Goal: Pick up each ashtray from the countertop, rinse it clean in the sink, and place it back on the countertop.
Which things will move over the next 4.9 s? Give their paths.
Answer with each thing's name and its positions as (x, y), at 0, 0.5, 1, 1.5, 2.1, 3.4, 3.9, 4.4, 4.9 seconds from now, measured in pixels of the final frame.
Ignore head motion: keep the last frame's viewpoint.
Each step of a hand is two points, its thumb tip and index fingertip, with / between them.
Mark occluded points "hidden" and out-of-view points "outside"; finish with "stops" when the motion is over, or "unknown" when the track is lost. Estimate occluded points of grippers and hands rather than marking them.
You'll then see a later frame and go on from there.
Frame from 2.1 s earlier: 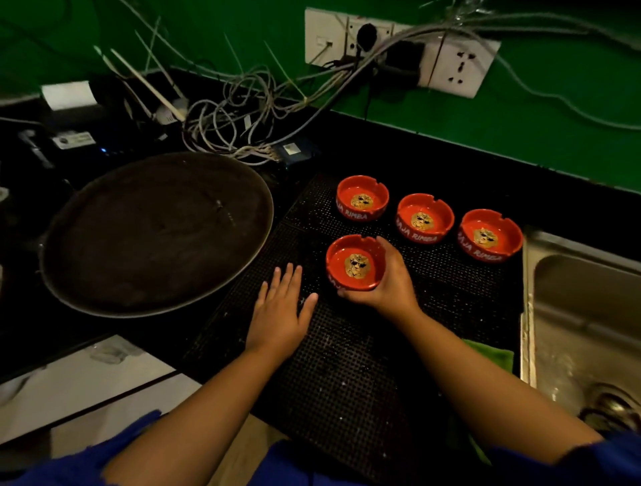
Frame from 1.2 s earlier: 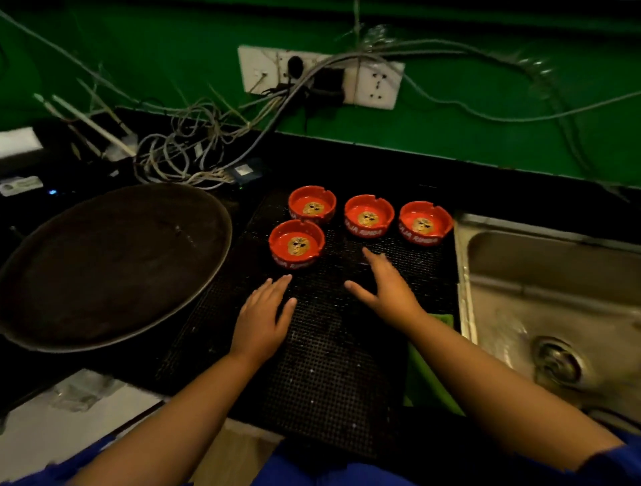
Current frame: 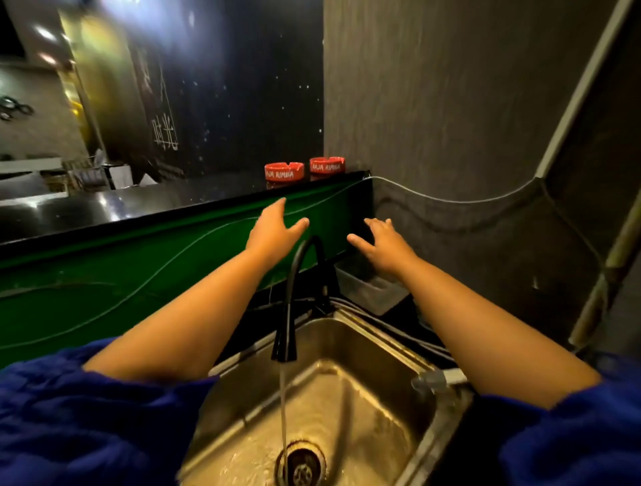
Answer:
red ashtray with lion logo: (284, 172) (288, 168) (286, 173) (262, 221) (265, 476) (291, 417) (268, 412) (278, 409) (280, 421)
left hand: (307, 218)/(282, 196) (303, 168)/(255, 155) (302, 171)/(268, 170) (286, 225)/(238, 197) outside/(240, 434) (271, 427)/(271, 415) (241, 430)/(236, 415) (248, 414)/(255, 402) (251, 432)/(255, 415)
right hand: (349, 236)/(366, 218) (340, 185)/(352, 167) (339, 194)/(350, 175) (333, 264)/(347, 236) (325, 456)/(333, 408) (309, 449)/(289, 397) (290, 446)/(270, 388) (294, 445)/(279, 381) (293, 445)/(276, 415)

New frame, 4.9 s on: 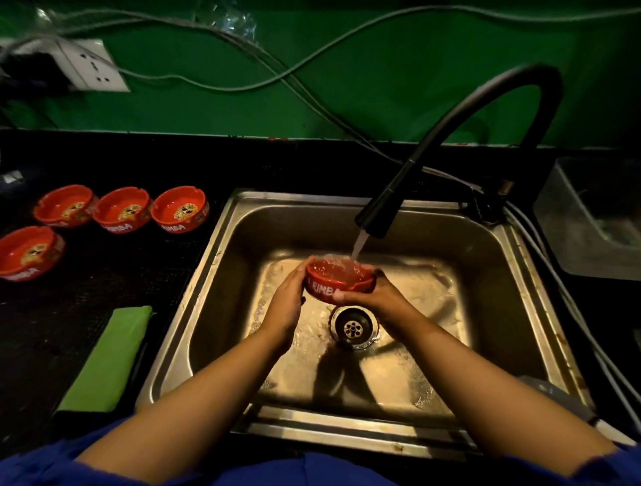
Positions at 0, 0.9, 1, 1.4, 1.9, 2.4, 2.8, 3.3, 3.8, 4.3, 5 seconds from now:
red ashtray with lion logo: (340, 279) (353, 294) (341, 281) (348, 291) (359, 272) (332, 268) (364, 260) (344, 282) (346, 287) (350, 285) (342, 279)
left hand: (305, 266)/(319, 256) (328, 271)/(335, 295) (314, 265)/(321, 277) (314, 266)/(340, 275) (317, 251)/(357, 259) (295, 232)/(328, 238) (324, 238)/(356, 250) (313, 258)/(337, 268) (317, 263)/(341, 287) (311, 265)/(344, 271) (298, 260)/(328, 258)
right hand: (331, 305)/(342, 272) (368, 257)/(362, 296) (354, 253)/(346, 282) (348, 318)/(351, 274) (358, 308)/(363, 249) (321, 307)/(347, 245) (361, 283)/(371, 239) (367, 245)/(345, 264) (348, 337)/(355, 258) (345, 318)/(353, 269) (339, 319)/(353, 255)

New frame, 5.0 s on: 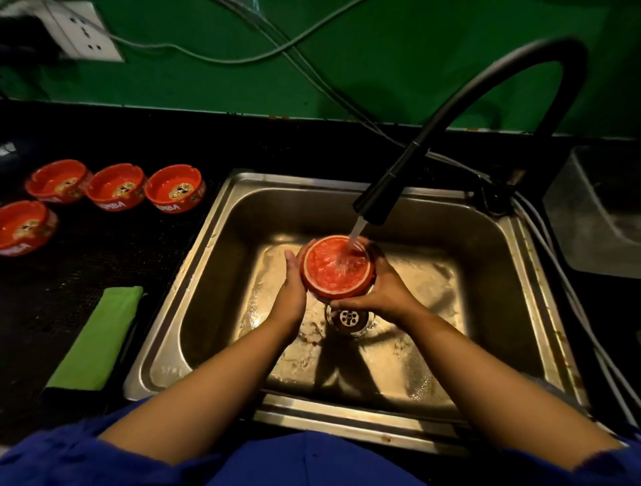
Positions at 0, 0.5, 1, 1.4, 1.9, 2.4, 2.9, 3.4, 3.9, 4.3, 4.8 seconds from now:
red ashtray with lion logo: (338, 267) (351, 259) (353, 266) (346, 242) (331, 300) (302, 297) (290, 310) (109, 263) (97, 261) (107, 258) (91, 231)
left hand: (292, 245)/(325, 244) (298, 242)/(336, 239) (304, 242)/(336, 237) (308, 217)/(327, 214) (319, 276)/(324, 268) (271, 270)/(291, 270) (299, 362)/(270, 281) (112, 294)/(84, 244) (72, 296)/(75, 234) (86, 292)/(83, 221) (77, 261)/(79, 194)
right hand: (333, 307)/(350, 243) (350, 299)/(360, 229) (347, 303)/(368, 232) (330, 279)/(358, 221) (336, 280)/(329, 295) (322, 271)/(303, 277) (314, 262)/(287, 304) (173, 239)/(192, 225) (128, 252)/(162, 234) (124, 250)/(161, 236) (134, 251)/(161, 236)

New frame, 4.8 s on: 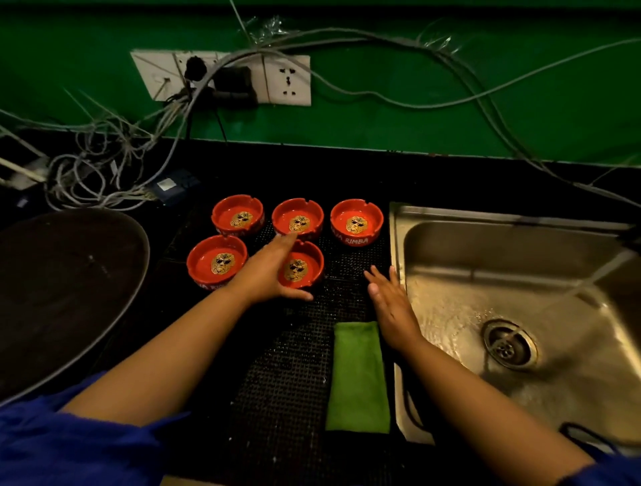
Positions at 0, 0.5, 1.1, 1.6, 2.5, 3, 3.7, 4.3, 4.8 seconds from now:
red ashtray with lion logo: hidden outside outside outside outside outside (598, 311) (571, 298) (570, 300)
left hand: (316, 296)/(297, 229) (534, 295)/(521, 241) outside outside outside outside (577, 290)/(568, 303) (544, 304)/(557, 297) (545, 293)/(539, 286)
right hand: (370, 285)/(364, 269) (559, 318)/(574, 280) outside outside outside outside (566, 334)/(631, 287) (569, 339)/(585, 274) (577, 337)/(575, 280)

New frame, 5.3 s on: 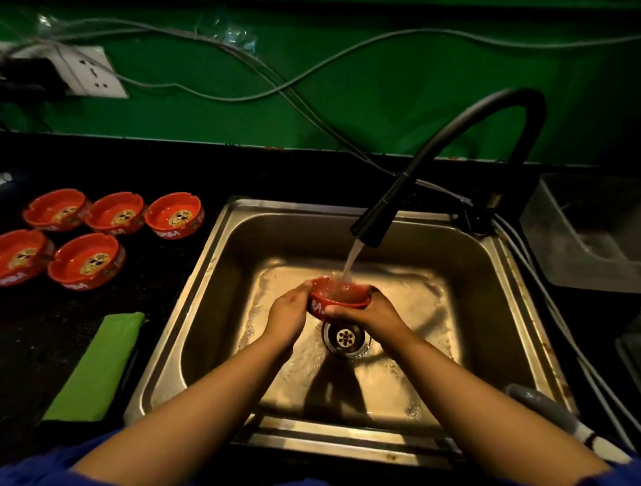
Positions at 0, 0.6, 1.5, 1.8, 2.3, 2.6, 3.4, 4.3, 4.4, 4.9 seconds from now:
red ashtray with lion logo: (340, 298) (351, 279) (347, 265) (350, 284) (339, 263) (354, 284) (335, 263) (337, 285) (339, 287) (349, 294)
left hand: (308, 279)/(318, 280) (326, 280)/(336, 291) (314, 247)/(332, 264) (307, 267)/(322, 275) (299, 245)/(319, 254) (310, 271)/(330, 275) (296, 251)/(330, 257) (314, 266)/(320, 279) (315, 266)/(318, 282) (314, 270)/(328, 284)
right hand: (323, 316)/(334, 288) (342, 316)/(359, 256) (337, 301)/(356, 241) (345, 297)/(350, 277) (326, 300)/(351, 241) (345, 308)/(361, 264) (323, 298)/(348, 239) (351, 265)/(345, 256) (335, 310)/(352, 253) (343, 334)/(362, 261)

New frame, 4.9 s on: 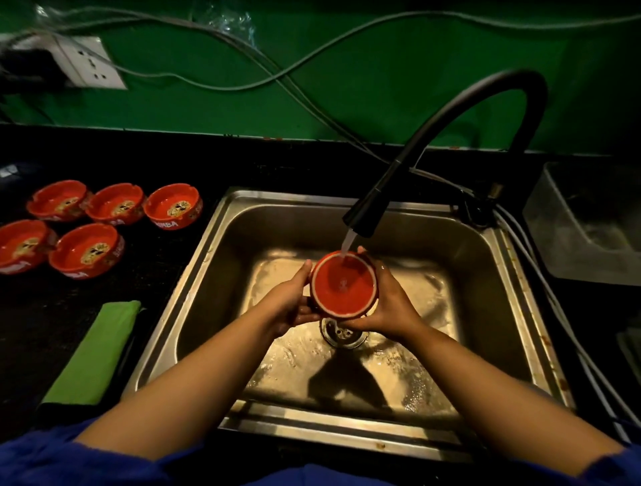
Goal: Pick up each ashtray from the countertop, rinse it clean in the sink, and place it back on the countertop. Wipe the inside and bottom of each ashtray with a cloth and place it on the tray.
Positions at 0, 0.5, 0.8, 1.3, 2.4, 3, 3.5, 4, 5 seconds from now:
red ashtray with lion logo: (344, 285) (333, 266) (341, 264) (339, 282) (274, 305) (272, 251) (285, 245) (283, 253) outside
black faucet handle: (478, 211) (478, 211) (478, 211) (478, 211) (478, 211) (477, 204) (475, 197) (487, 210) hidden
left hand: (308, 261)/(323, 275) (301, 254)/(317, 270) (308, 254)/(327, 265) (313, 261)/(317, 247) (294, 344)/(263, 278) (291, 273)/(255, 234) (314, 263)/(265, 229) (312, 273)/(262, 236) outside
right hand: (337, 325)/(357, 251) (325, 301)/(342, 243) (330, 296)/(349, 244) (343, 277)/(333, 275) (320, 273)/(288, 307) (458, 205)/(471, 199) (461, 190)/(462, 189) (476, 202)/(479, 199) (90, 313)/(108, 289)

